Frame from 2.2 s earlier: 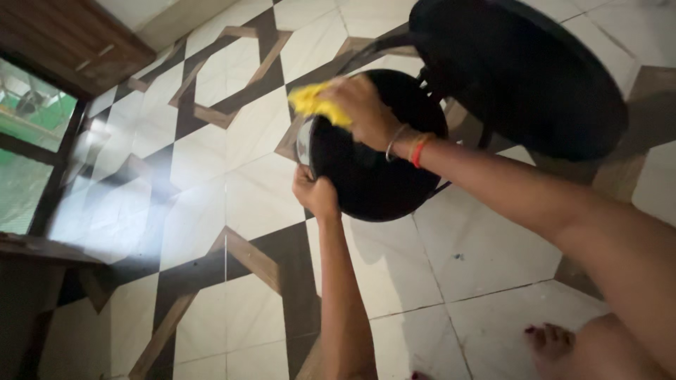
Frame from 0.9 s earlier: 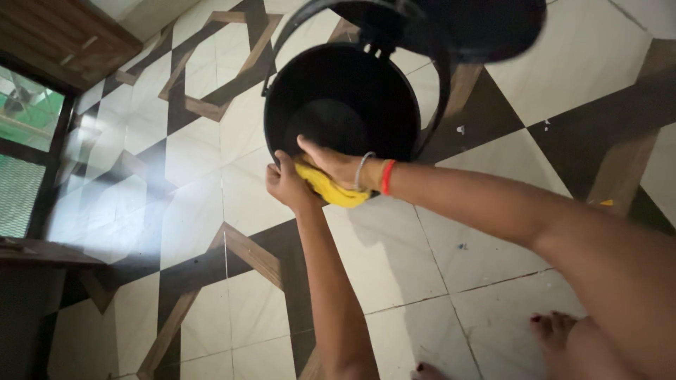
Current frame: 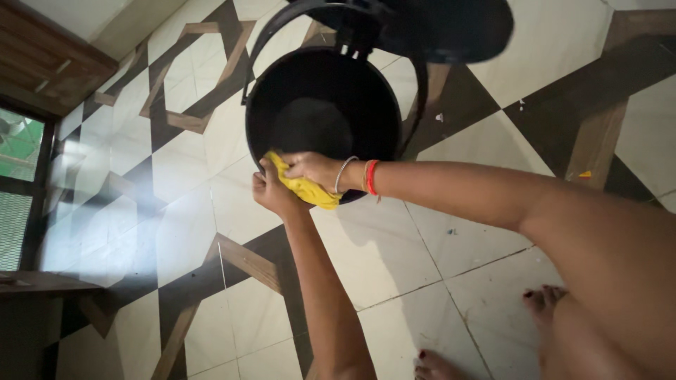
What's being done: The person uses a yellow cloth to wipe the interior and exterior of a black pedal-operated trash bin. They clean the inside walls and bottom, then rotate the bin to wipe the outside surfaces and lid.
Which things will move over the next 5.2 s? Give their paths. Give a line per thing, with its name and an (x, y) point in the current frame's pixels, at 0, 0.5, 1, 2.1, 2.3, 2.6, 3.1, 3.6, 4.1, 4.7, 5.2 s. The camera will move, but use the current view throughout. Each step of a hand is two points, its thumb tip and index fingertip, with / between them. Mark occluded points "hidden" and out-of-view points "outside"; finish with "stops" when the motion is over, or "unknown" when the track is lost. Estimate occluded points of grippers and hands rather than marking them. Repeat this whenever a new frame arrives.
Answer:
black pedal trash bin: (322, 118) (323, 126) (324, 129) (334, 140) (331, 145) (356, 148) (321, 157) (344, 138) (339, 142) (344, 147) (337, 147)
yellow cloth: (302, 186) (320, 210) (335, 206) (335, 222) (359, 194) (346, 221) (361, 193) (337, 220) (355, 205) (371, 176) (379, 140)
left hand: (265, 162)/(278, 173) (262, 165)/(273, 184) (267, 167)/(276, 190) (286, 201)/(297, 204) (290, 207)/(299, 208) (305, 203)/(311, 222) (278, 203)/(291, 208) (302, 202)/(311, 221) (291, 198)/(300, 200) (293, 191)/(301, 215) (293, 189)/(302, 207)
right hand: (286, 172)/(273, 173) (289, 190)/(289, 198) (299, 192)/(301, 193) (309, 211)/(296, 203) (346, 201)/(348, 206) (322, 219)/(320, 220) (360, 210)/(353, 210) (318, 215)/(309, 218) (331, 208)/(332, 214) (349, 197)/(349, 196) (381, 160)/(381, 142)

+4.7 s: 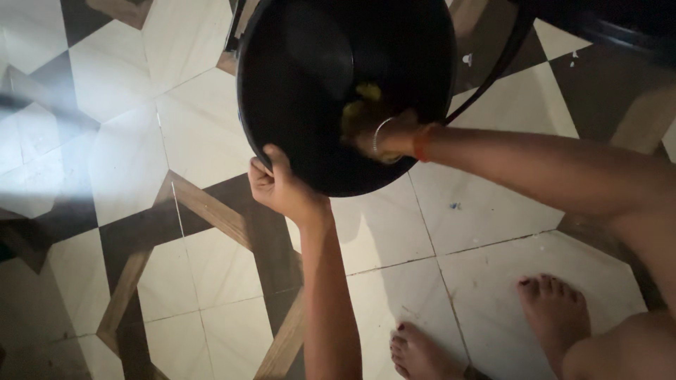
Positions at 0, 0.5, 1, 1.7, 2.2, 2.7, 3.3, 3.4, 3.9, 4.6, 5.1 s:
black pedal trash bin: (343, 82) (332, 80) (335, 67) (380, 50) (372, 57) (362, 71) (327, 86) (324, 82) (331, 85) (322, 75) (319, 76)
yellow cloth: (364, 118) (381, 71) (348, 150) (358, 169) (303, 140) (297, 145) (351, 124) (345, 125) (356, 66) (360, 97) (339, 153)
left hand: (267, 142)/(278, 174) (267, 137)/(279, 163) (255, 119)/(261, 152) (315, 146)/(333, 138) (355, 152)/(317, 141) (312, 142)/(305, 134) (294, 168)/(281, 152) (295, 163)/(283, 148) (299, 162)/(292, 152) (288, 161)/(280, 145) (290, 162)/(279, 143)
right hand: (335, 143)/(335, 140) (380, 98)/(382, 73) (335, 194)/(329, 159) (330, 142)/(325, 116) (291, 91)/(301, 59) (271, 89)/(277, 71) (346, 151)/(344, 132) (333, 149)/(338, 147) (366, 93)/(360, 80) (374, 126)/(363, 109) (347, 164)/(313, 152)

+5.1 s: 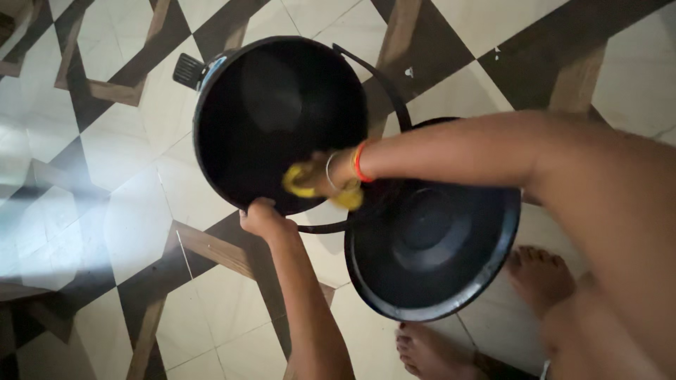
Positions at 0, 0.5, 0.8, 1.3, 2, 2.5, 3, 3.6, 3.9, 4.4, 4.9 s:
black pedal trash bin: (281, 122) (280, 120) (283, 119) (301, 112) (301, 95) (305, 88) (280, 77) (271, 83) (266, 88) (269, 87) (287, 94)
yellow cloth: (312, 184) (306, 190) (310, 187) (299, 170) (241, 139) (210, 114) (280, 159) (273, 168) (305, 170) (293, 162) (326, 174)
left hand: (268, 199)/(256, 185) (266, 197)/(254, 184) (266, 193)/(259, 179) (241, 181)/(255, 173) (303, 210)/(294, 193) (269, 208)/(265, 172) (233, 194)/(259, 165) (252, 181)/(248, 159) (250, 181)/(244, 161) (266, 176)/(278, 157) (272, 167)/(275, 159)
right hand: (320, 192)/(290, 187) (297, 209)/(300, 197) (328, 204)/(314, 186) (288, 193)/(288, 176) (230, 136)/(241, 135) (207, 80)/(239, 74) (257, 173)/(275, 167) (271, 189)/(266, 177) (327, 197)/(314, 174) (309, 187)/(302, 174) (302, 169)/(318, 164)

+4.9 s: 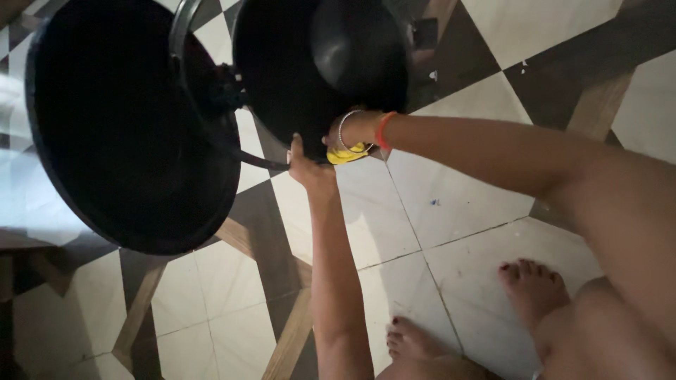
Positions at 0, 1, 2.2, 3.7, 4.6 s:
black pedal trash bin: (319, 65) (323, 55) (289, 61) (304, 54) (310, 54)
yellow cloth: (344, 152) (329, 137) (326, 142) (340, 140) (384, 83)
left hand: (294, 135)/(297, 128) (281, 125)/(290, 121) (286, 137)/(273, 132) (297, 151)/(236, 142) (290, 148)/(228, 131)
right hand: (322, 142)/(337, 141) (312, 149)/(326, 152) (332, 166)/(333, 142) (344, 159)/(347, 140) (341, 126)/(355, 123)

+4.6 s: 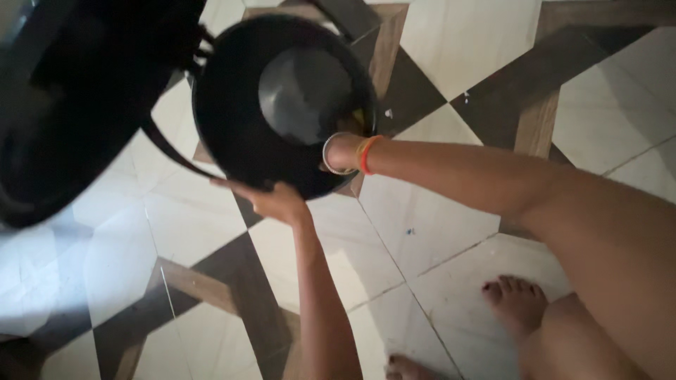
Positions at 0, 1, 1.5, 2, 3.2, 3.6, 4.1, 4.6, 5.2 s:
black pedal trash bin: (283, 106) (301, 104) (278, 110) (294, 111) (283, 108) (279, 119) (287, 116) (275, 123) (268, 123)
yellow cloth: (354, 125) (327, 170) (325, 178) (328, 171) (334, 164) (327, 176) (319, 174) (339, 163) (340, 110)
left hand: (272, 191)/(210, 182) (287, 187)/(226, 177) (282, 196)/(222, 194) (286, 193)/(223, 189) (280, 186)/(219, 184) (281, 193)/(219, 193) (290, 193)/(226, 192) (279, 199)/(220, 201) (274, 196)/(217, 198)
right hand: (319, 166)/(332, 163) (315, 174)/(326, 171) (326, 183)/(333, 179) (330, 186)/(335, 184) (325, 173)/(331, 168) (321, 181)/(326, 176) (312, 184)/(314, 181) (330, 167)/(334, 161) (343, 151)/(330, 136)

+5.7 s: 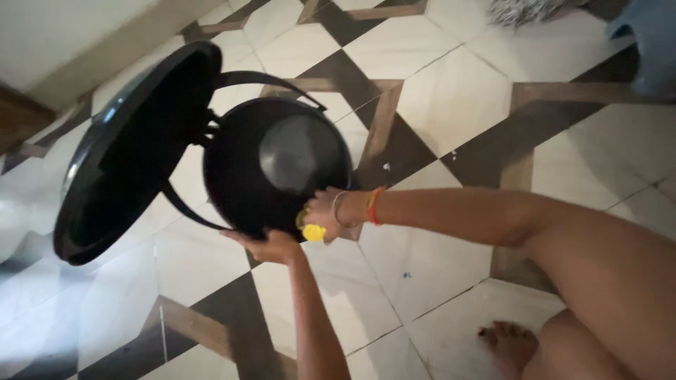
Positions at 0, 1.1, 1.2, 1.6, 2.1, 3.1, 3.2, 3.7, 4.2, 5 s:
black pedal trash bin: (277, 169) (291, 157) (291, 149) (289, 163) (304, 163) (303, 156) (314, 157) (286, 157) (324, 147) (322, 140)
yellow cloth: (312, 227) (310, 213) (303, 213) (311, 221) (295, 231) (327, 206) (330, 207) (305, 226) (305, 205) (270, 194)
left hand: (270, 235)/(220, 230) (290, 216)/(254, 205) (281, 211)/(245, 201) (262, 220)/(237, 206) (265, 219)/(245, 203) (270, 205)/(244, 185) (274, 202)/(249, 179) (249, 200)/(229, 180) (295, 212)/(283, 197) (320, 212)/(309, 207)
right hand: (327, 243)/(306, 229) (321, 224)/(308, 217) (310, 231)/(302, 218) (314, 226)/(315, 218) (282, 234)/(286, 239) (321, 214)/(328, 212) (315, 218)/(324, 219) (319, 234)/(307, 224) (307, 221)/(318, 213) (263, 213)/(282, 208)

